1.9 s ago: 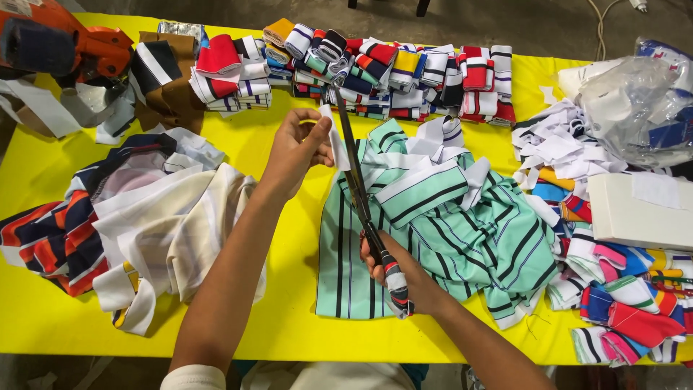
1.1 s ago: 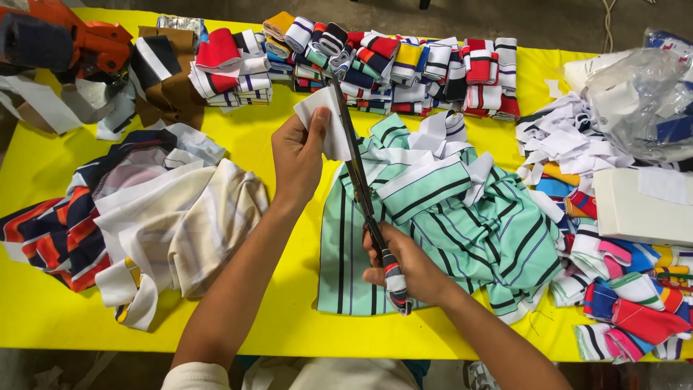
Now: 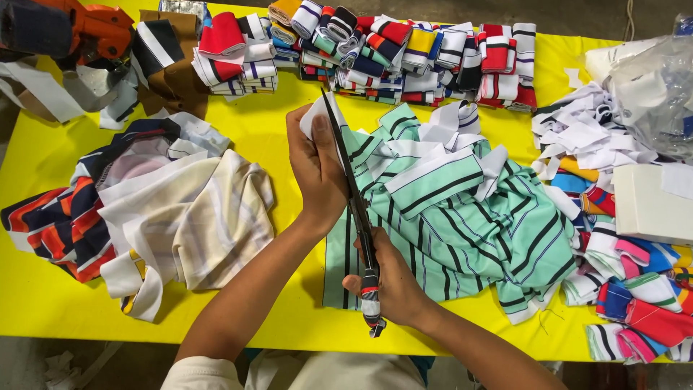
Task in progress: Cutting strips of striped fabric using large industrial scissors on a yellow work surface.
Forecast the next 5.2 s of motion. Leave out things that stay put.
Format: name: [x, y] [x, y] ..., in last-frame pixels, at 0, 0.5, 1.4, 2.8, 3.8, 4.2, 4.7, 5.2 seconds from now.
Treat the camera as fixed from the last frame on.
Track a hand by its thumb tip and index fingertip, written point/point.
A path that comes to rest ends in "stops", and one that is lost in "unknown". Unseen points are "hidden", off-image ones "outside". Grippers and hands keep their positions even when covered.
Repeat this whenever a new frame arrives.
large black scissors with cloth-wrapped handles: [358, 211] [361, 205] [356, 213] [359, 210] [353, 230] [354, 231] [358, 207] [360, 212]
small white fabric piece: [318, 117] [329, 123] [305, 124] [312, 125] [295, 138] [293, 139] [318, 125] [316, 124]
left hand: [319, 120]/[327, 121] [337, 105]/[341, 122] [319, 124]/[326, 134] [324, 113]/[328, 124] [293, 145]/[304, 147] [291, 150]/[297, 142] [322, 120]/[328, 128] [328, 114]/[326, 119]
right hand: [343, 274]/[357, 250] [373, 262]/[352, 255] [344, 284]/[358, 252] [378, 267]/[358, 263] [335, 294]/[365, 260] [336, 290]/[366, 259] [361, 283]/[356, 269] [372, 256]/[356, 261]

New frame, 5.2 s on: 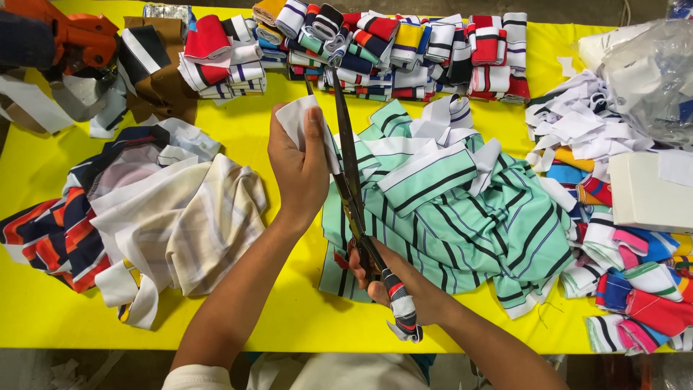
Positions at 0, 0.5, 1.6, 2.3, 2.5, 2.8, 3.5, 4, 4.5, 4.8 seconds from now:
large black scissors with cloth-wrapped handles: [353, 211] [353, 211] [350, 207] [349, 205] [348, 202] [350, 201] [356, 199] [357, 198] stops
small white fabric piece: [303, 125] [307, 126] [294, 122] [290, 119] [289, 121] [285, 122] [305, 126] stops
left hand: [314, 114]/[313, 119] [318, 116]/[311, 121] [306, 115]/[302, 113] [300, 114]/[299, 107] [299, 114]/[300, 109] [295, 114]/[301, 114] [309, 120]/[314, 118] [312, 120]/[316, 118] [314, 118]/[315, 115] [321, 117]/[321, 115]
right hand: [367, 255]/[351, 261] [365, 239]/[356, 262] [355, 267]/[362, 272] [355, 266]/[364, 270] [355, 265]/[366, 270] [355, 259]/[366, 269] [357, 261]/[362, 269] [359, 257]/[366, 269] [359, 254]/[365, 266] [361, 250]/[368, 265]

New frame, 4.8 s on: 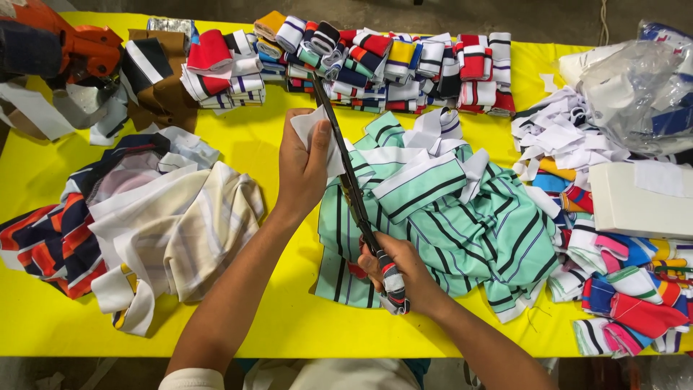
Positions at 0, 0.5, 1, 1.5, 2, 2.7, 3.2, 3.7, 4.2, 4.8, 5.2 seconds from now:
large black scissors with cloth-wrapped handles: [356, 199] [363, 198] [411, 199] [375, 246] stops
mint striped fabric strip with white edge: [403, 181] [413, 190] [413, 190] [413, 190] [413, 190] [395, 182] [367, 174] [394, 177] [382, 177] [374, 182] [376, 192]
small white fabric piece: [314, 130] [329, 140] [284, 166] [334, 174] [392, 205] [607, 90] [571, 150] stops
left hand: [322, 126]/[321, 124] [340, 132]/[340, 129] [292, 169]/[285, 148] [327, 169]/[338, 149] [389, 208]/[401, 153] [337, 153]/[341, 150] [344, 129]/[374, 115] [353, 162]/[355, 104] [355, 168]/[366, 126] [358, 174]/[377, 129] [369, 176]/[377, 172]
right hand: [358, 253]/[365, 268] [364, 247]/[370, 265] [406, 263]/[422, 259] [424, 289]/[417, 248] [406, 187]/[404, 185] [543, 125]/[580, 118] [374, 172]/[372, 179] [405, 173]/[395, 178] [395, 168]/[390, 175] [390, 156]/[392, 155] [384, 163]/[388, 161]

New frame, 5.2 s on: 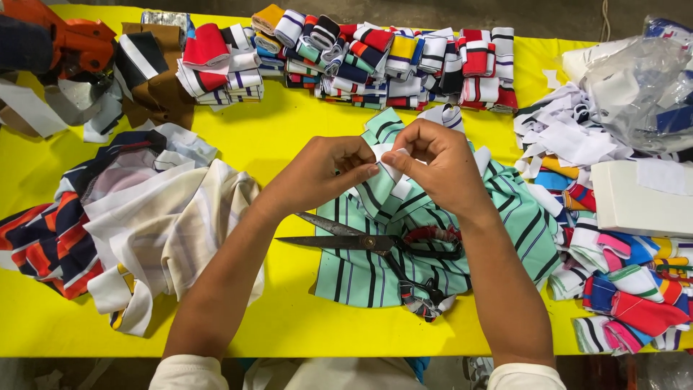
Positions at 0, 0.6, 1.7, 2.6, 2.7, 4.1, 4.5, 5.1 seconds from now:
mint striped fabric strip with white edge: [383, 184] [363, 182] [360, 133] [424, 191] [440, 172] [370, 158] [372, 156] [318, 139]
left hand: [372, 170]/[380, 165] [350, 130]/[351, 148] [150, 64]/[158, 67] [287, 113]/[285, 107] [320, 144]/[319, 137] [360, 142]/[354, 169] [375, 127]/[390, 148] [292, 108]/[295, 109]
right hand: [387, 155]/[391, 153] [369, 201]/[355, 182] [508, 180]/[486, 132] [535, 135]/[505, 150] [517, 132]/[491, 127] [389, 163]/[378, 166] [381, 169]/[376, 164] [431, 278]/[416, 239]

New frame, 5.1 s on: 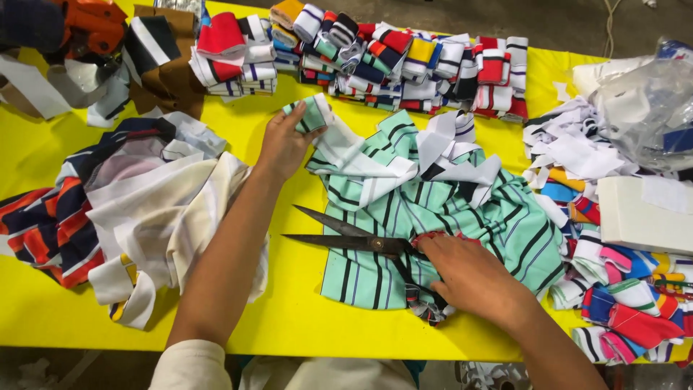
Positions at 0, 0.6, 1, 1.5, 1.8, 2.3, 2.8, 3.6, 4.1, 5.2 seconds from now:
large black scissors with cloth-wrapped handles: [380, 245] [381, 247] [387, 243] [417, 221] [394, 174] [400, 155] [415, 152] [394, 179] [399, 178] [382, 178]
mint striped fabric strip with white edge: [334, 141] [338, 142] [343, 145] [338, 141] [338, 138] [335, 132] [329, 102] [342, 74] [362, 89] [335, 82]
left hand: [305, 106]/[308, 107] [317, 113]/[312, 112] [321, 115]/[328, 110] [323, 120]/[324, 112] [329, 125]/[324, 111] [333, 124]/[324, 104] [340, 92]/[324, 60] [363, 86]/[330, 40] [389, 134]/[361, 69] [358, 105]/[327, 41]
right hand: [437, 285]/[423, 245] [422, 292]/[426, 258] [440, 276]/[426, 250] [441, 257]/[434, 239] [412, 214]/[407, 207] [430, 202]/[384, 194] [436, 187]/[389, 203] [405, 241]/[379, 224] [408, 240]/[387, 231] [390, 239]/[376, 232]

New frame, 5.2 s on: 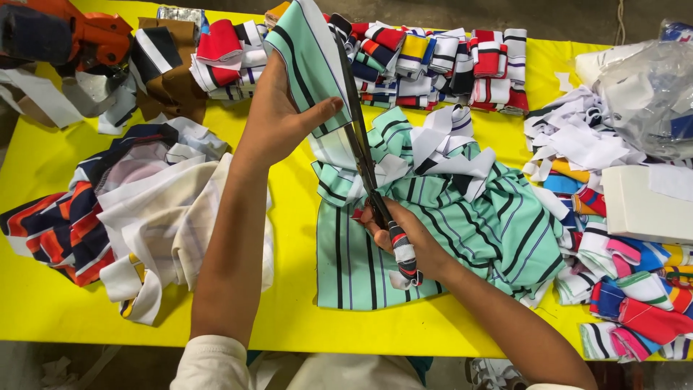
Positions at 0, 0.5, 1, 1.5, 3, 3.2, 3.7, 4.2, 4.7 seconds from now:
large black scissors with cloth-wrapped handles: [366, 171] [367, 174] [376, 186] stops
mint striped fabric strip with white edge: [314, 78] [321, 84] [338, 95] [341, 96] [336, 95] [334, 94] stops
left hand: [338, 99]/[304, 39] [341, 114]/[319, 57] [356, 132]/[342, 69] [360, 133]/[347, 66] [359, 127]/[341, 64] stops
right hand: [375, 232]/[365, 226] [372, 241]/[370, 236] [377, 257]/[375, 249] [378, 258]/[377, 251] [381, 251]/[382, 252] stops

